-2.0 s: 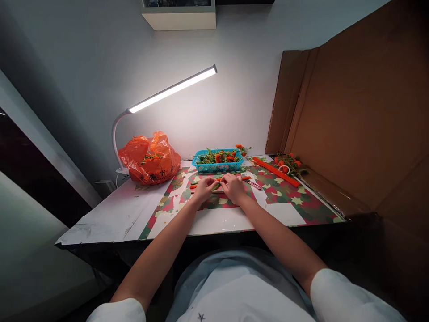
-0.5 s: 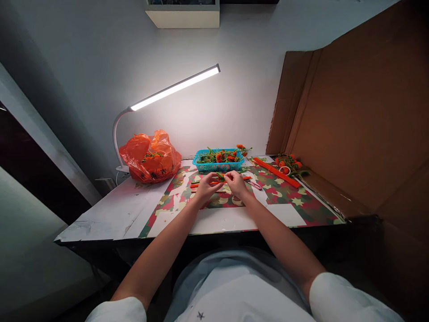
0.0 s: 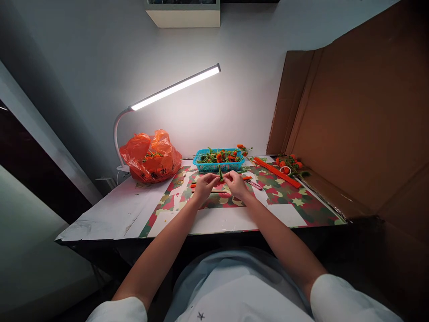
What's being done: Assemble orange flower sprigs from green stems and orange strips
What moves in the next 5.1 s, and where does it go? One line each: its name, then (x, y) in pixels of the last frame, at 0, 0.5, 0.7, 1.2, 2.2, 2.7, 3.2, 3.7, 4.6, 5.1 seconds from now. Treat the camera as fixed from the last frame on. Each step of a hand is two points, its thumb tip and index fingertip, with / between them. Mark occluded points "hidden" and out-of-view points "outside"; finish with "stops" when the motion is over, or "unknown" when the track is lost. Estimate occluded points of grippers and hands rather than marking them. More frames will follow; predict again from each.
small orange flower sprig with green stem: (221, 176) (221, 177) (224, 179) (223, 179) (221, 179) (220, 179) (219, 180) (218, 178) (220, 181) (220, 185)
left hand: (221, 177)/(220, 180) (220, 178)/(220, 178) (222, 180)/(223, 182) (223, 181)/(223, 182) (223, 180)/(221, 184) (220, 178)/(219, 178) (220, 179)/(218, 181) (218, 177)/(214, 172) (221, 179)/(220, 180) (222, 182)/(220, 182)

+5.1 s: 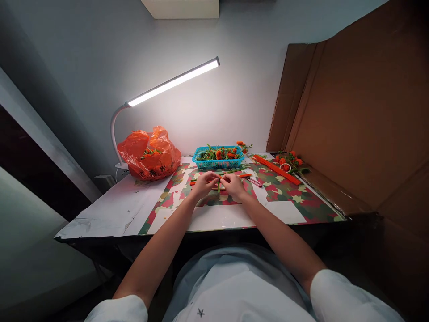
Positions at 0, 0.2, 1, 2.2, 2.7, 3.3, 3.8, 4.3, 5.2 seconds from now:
small orange flower sprig with green stem: (219, 182) (220, 181) (218, 180) (222, 176) (219, 176) (218, 173) (222, 176) (220, 176) (222, 180)
left hand: (221, 179)/(220, 179) (221, 178)/(219, 178) (220, 179)/(219, 181) (219, 175)/(222, 176) (219, 174)/(220, 175) (216, 172)/(216, 170) (220, 176)/(219, 174) (219, 175)/(218, 176) (225, 182)/(223, 182)
right hand: (222, 180)/(224, 184) (220, 178)/(224, 184) (220, 179)/(220, 183) (222, 177)/(224, 181) (222, 175)/(222, 178) (222, 172)/(225, 174) (222, 178)/(222, 182) (220, 175)/(221, 182) (222, 180)/(225, 184)

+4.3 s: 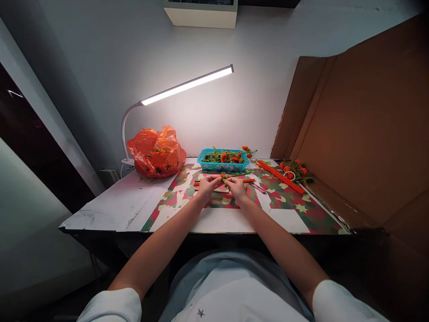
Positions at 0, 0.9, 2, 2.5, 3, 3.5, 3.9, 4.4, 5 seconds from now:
small orange flower sprig with green stem: (224, 179) (226, 183) (212, 175) (222, 181) (226, 181) (225, 184) stops
left hand: (224, 178)/(222, 179) (228, 185)/(226, 185) (212, 175)/(213, 175) (221, 183)/(221, 183) (227, 185)/(224, 185) (226, 188)/(223, 188) stops
right hand: (224, 178)/(225, 185) (226, 183)/(228, 187) (228, 188)/(228, 189) (225, 182)/(225, 185) (225, 183)/(226, 186) (226, 186)/(225, 189) stops

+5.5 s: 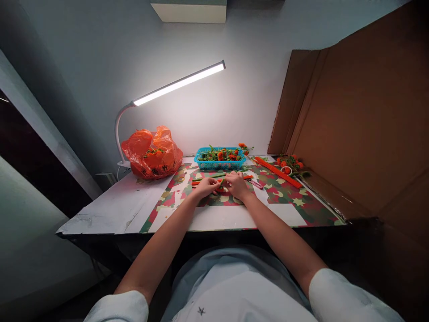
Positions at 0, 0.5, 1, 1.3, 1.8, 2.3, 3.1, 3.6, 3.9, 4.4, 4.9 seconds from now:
left hand: (224, 186)/(219, 188) (223, 184)/(217, 182) (224, 180)/(220, 183) (223, 184)/(219, 185) (221, 184)/(218, 186) (222, 185)/(218, 189) (222, 181)/(220, 178) (223, 184)/(219, 176) (221, 176)/(220, 178) (222, 184)/(218, 185) (221, 182)/(218, 187)

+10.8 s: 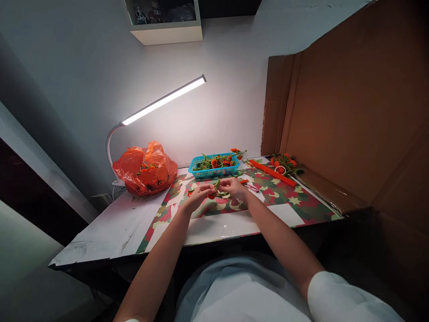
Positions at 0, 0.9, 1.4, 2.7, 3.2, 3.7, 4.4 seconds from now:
left hand: (216, 190)/(214, 194) (214, 189)/(213, 193) (215, 185)/(217, 186) (218, 188)/(216, 187) (217, 190)/(216, 193) (213, 189)/(213, 192) (217, 189)/(215, 195)

